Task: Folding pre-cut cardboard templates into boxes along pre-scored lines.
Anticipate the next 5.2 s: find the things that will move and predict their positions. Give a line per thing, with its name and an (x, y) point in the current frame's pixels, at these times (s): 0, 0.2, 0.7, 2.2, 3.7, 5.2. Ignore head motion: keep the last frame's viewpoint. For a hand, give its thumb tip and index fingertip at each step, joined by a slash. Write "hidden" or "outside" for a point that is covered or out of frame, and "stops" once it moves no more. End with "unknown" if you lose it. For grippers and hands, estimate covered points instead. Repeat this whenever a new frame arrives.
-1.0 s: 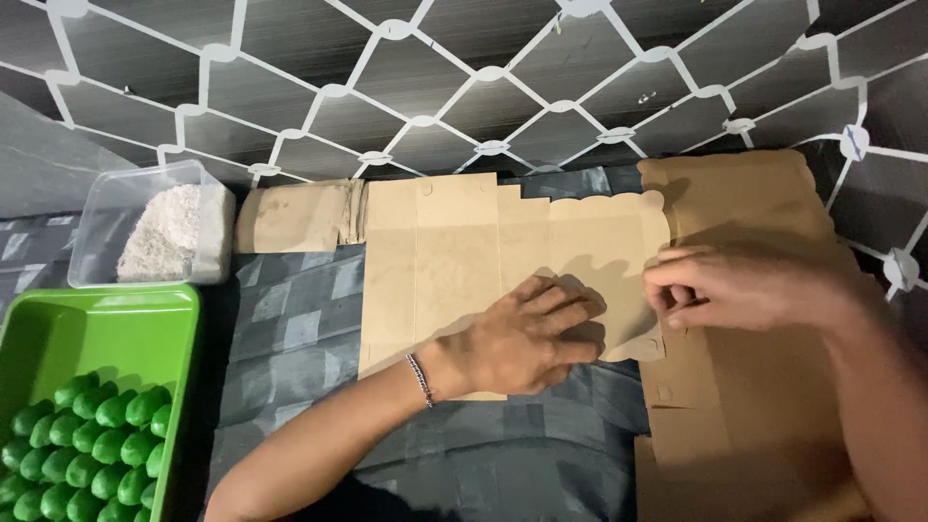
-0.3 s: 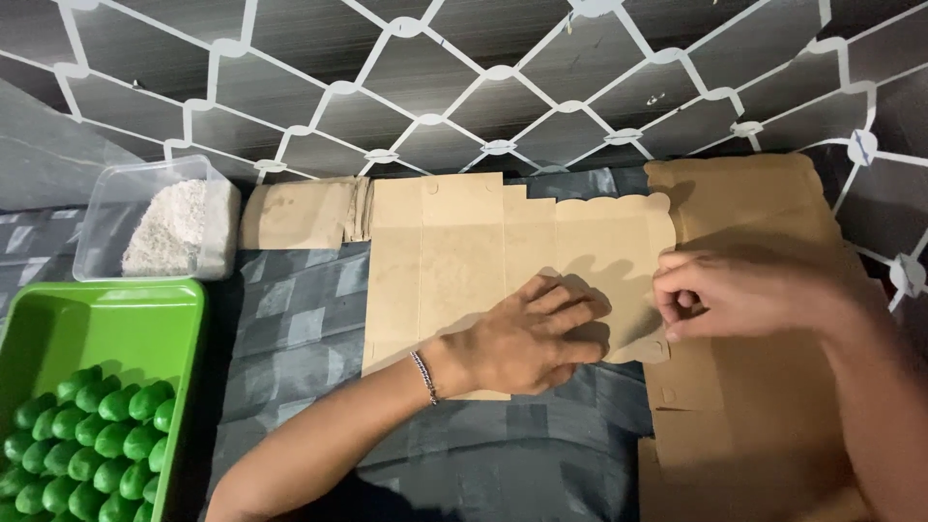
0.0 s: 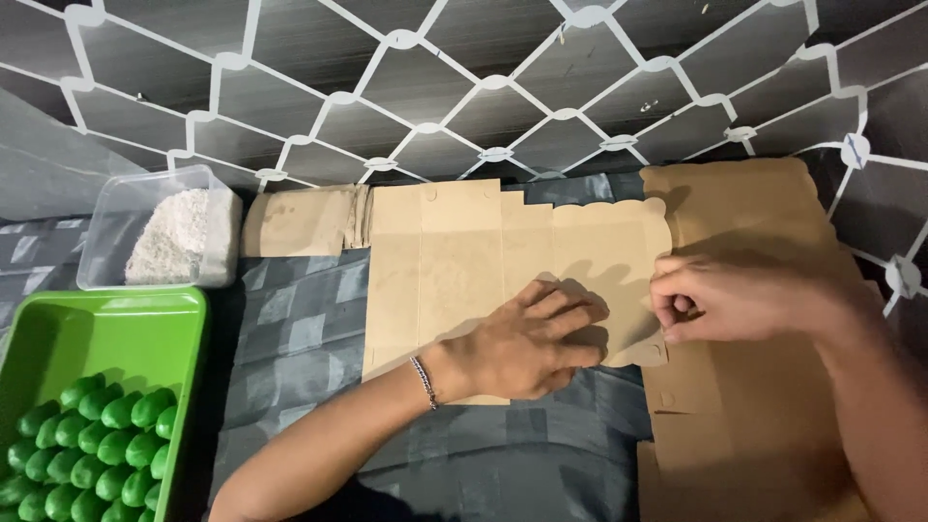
left hand: (570, 378)/(594, 363) (568, 383)/(594, 363) (570, 378)/(594, 362) (567, 381)/(592, 364) (567, 376)/(589, 364) (570, 374)/(618, 354)
right hand: (676, 337)/(694, 330) (689, 326)/(685, 333) (682, 331)/(698, 329) (656, 338)/(689, 319) (671, 343)/(643, 301) (680, 355)/(644, 296)

